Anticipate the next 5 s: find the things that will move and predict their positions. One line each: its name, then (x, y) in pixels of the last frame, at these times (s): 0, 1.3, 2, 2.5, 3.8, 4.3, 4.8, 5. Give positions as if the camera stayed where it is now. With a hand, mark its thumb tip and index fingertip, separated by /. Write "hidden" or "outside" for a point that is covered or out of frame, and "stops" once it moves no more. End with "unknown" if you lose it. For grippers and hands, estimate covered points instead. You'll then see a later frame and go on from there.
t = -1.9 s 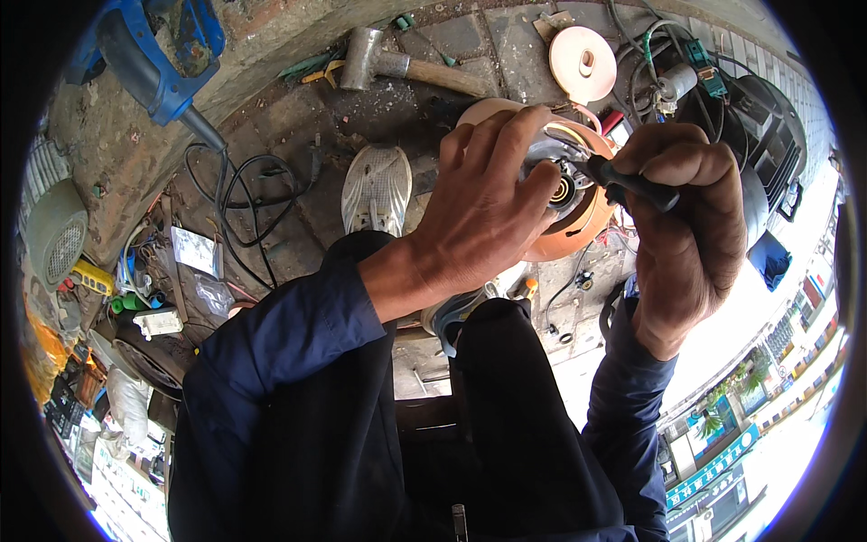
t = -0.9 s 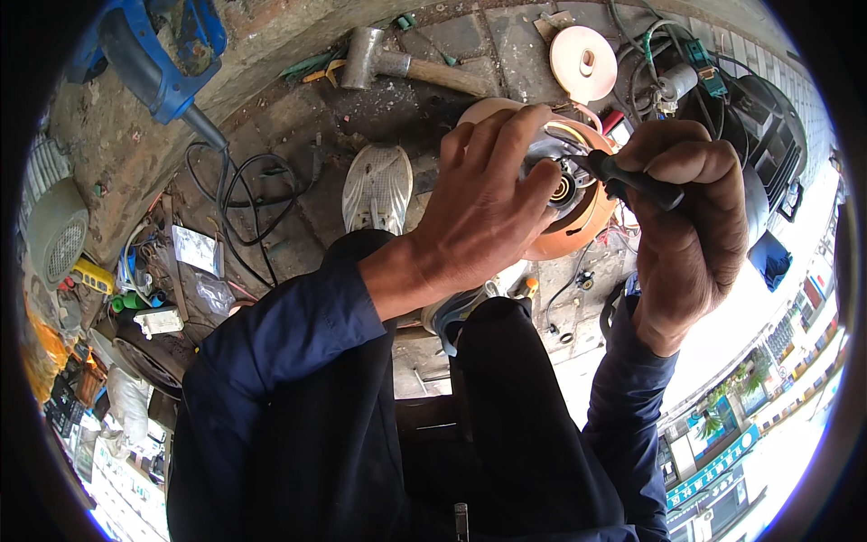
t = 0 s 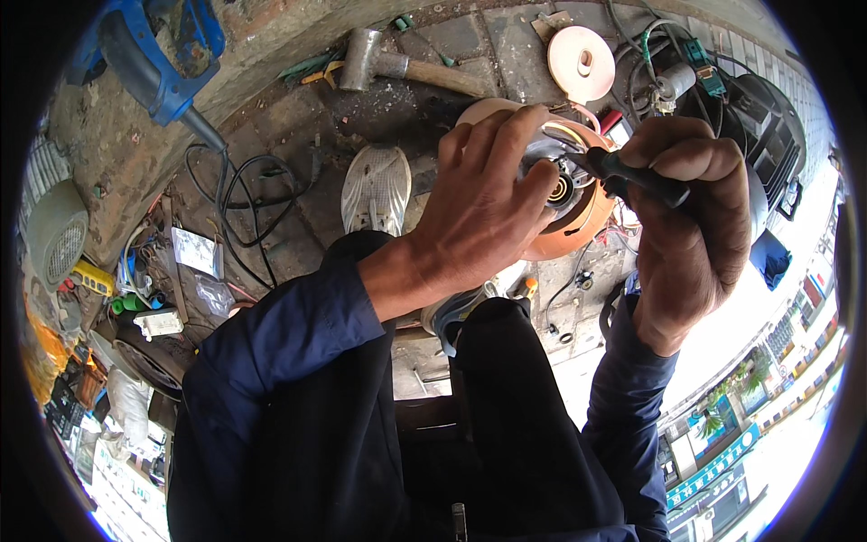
right hand: (656, 210)/(663, 167) (653, 212)/(663, 167) (646, 215)/(650, 151) (647, 215)/(644, 160) (657, 215)/(669, 158) (651, 210)/(662, 168) (680, 206)/(705, 151) (680, 207)/(698, 150)

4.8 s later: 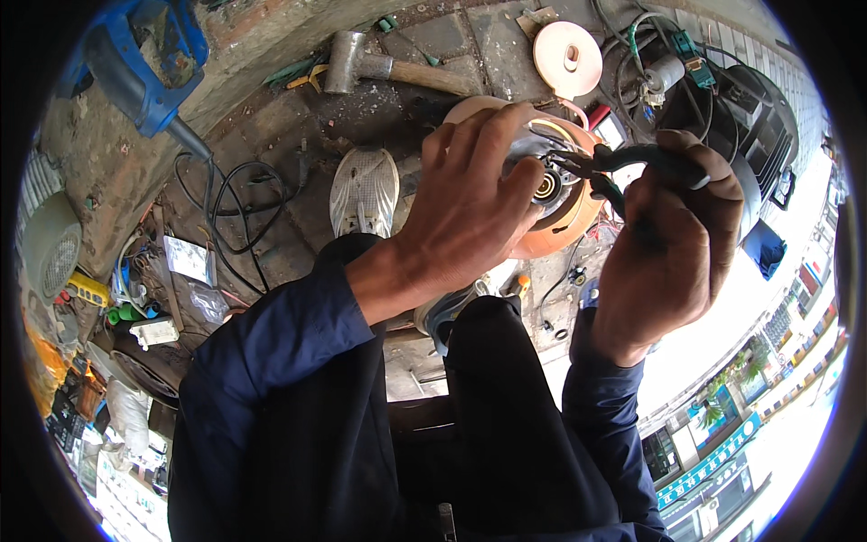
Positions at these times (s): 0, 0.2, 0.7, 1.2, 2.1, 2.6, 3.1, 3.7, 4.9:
right hand: (670, 200)/(694, 144) (669, 202)/(687, 143) (644, 202)/(653, 163) (644, 219)/(646, 173) (679, 193)/(691, 148) (672, 192)/(659, 125) (659, 192)/(637, 161) (659, 205)/(634, 168) (676, 173)/(664, 124)

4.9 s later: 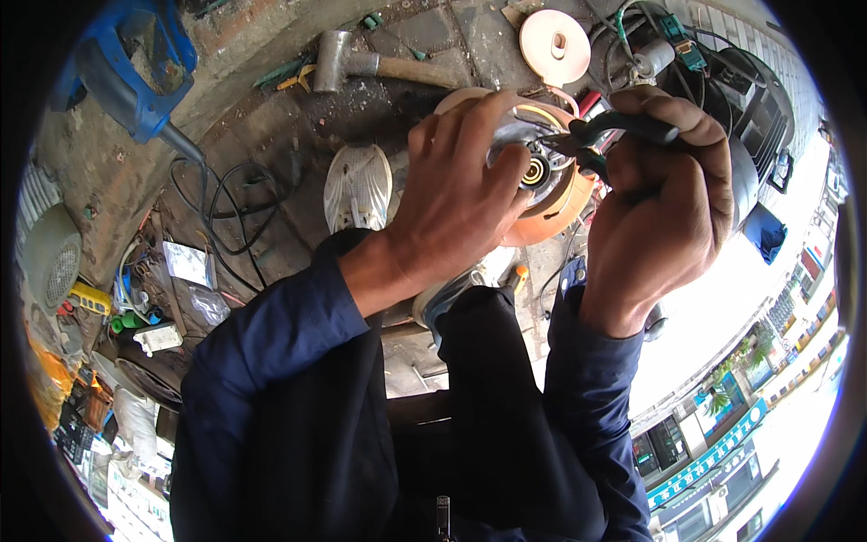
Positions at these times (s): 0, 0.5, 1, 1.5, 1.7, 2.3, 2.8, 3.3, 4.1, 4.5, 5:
dark-handled needle-nose pliers: (591, 141) (674, 287) (542, 285) hidden hidden hidden hidden hidden hidden hidden hidden
left hand: (511, 199)/(521, 159) (508, 195)/(521, 154) (488, 203)/(515, 141) (478, 120)/(474, 83) (490, 100)/(489, 83) (494, 88)/(513, 92) (446, 133)/(458, 102) (468, 183)/(484, 150) (490, 241)/(505, 140) (487, 240)/(507, 137) (482, 237)/(504, 142)
right hand: (664, 150)/(649, 100) (726, 321)/(734, 313) (561, 277)/(553, 265) (494, 273)/(496, 268) (485, 277)/(493, 268) (529, 236)/(548, 193) (580, 180)/(585, 145) (517, 196)/(548, 179) (524, 203)/(543, 189) stops

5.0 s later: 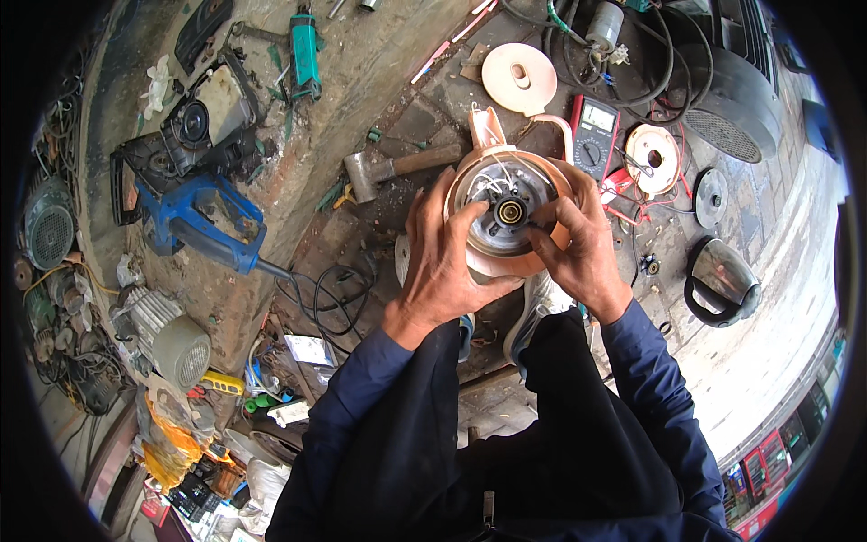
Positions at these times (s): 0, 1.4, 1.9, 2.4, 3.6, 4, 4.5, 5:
small metal nut: hidden hidden hidden hidden hidden (519, 285) (516, 275) (513, 265)
left hand: (513, 277)/(482, 199) (498, 273)/(473, 202) (510, 275)/(483, 201) (514, 277)/(485, 199) (497, 288)/(486, 262) (509, 293)/(516, 288) (506, 275)/(514, 285) (503, 263)/(510, 264)
right hand: (533, 237)/(543, 219) (612, 267)/(618, 265) (614, 264)/(618, 265) (624, 267)/(627, 264) (523, 297)/(540, 278) (522, 305)/(530, 284) (522, 292)/(525, 279) (528, 280)/(526, 267)

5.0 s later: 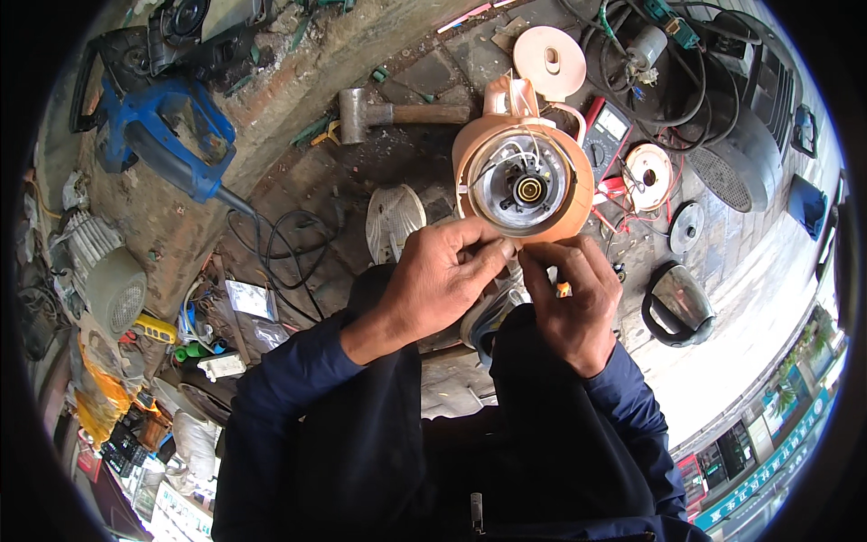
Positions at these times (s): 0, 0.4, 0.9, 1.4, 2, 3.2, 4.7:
left hand: (511, 241)/(513, 244) (487, 227)/(478, 228) (489, 224)/(482, 226) (491, 226)/(488, 223) (512, 274)/(511, 218) (517, 278)/(512, 220) (519, 268)/(515, 219)
right hand: (527, 264)/(534, 251) (531, 222)/(538, 221) (528, 221)/(537, 225) (530, 222)/(536, 222) (538, 240)/(532, 212) (530, 269)/(534, 211) (516, 272)/(529, 216)

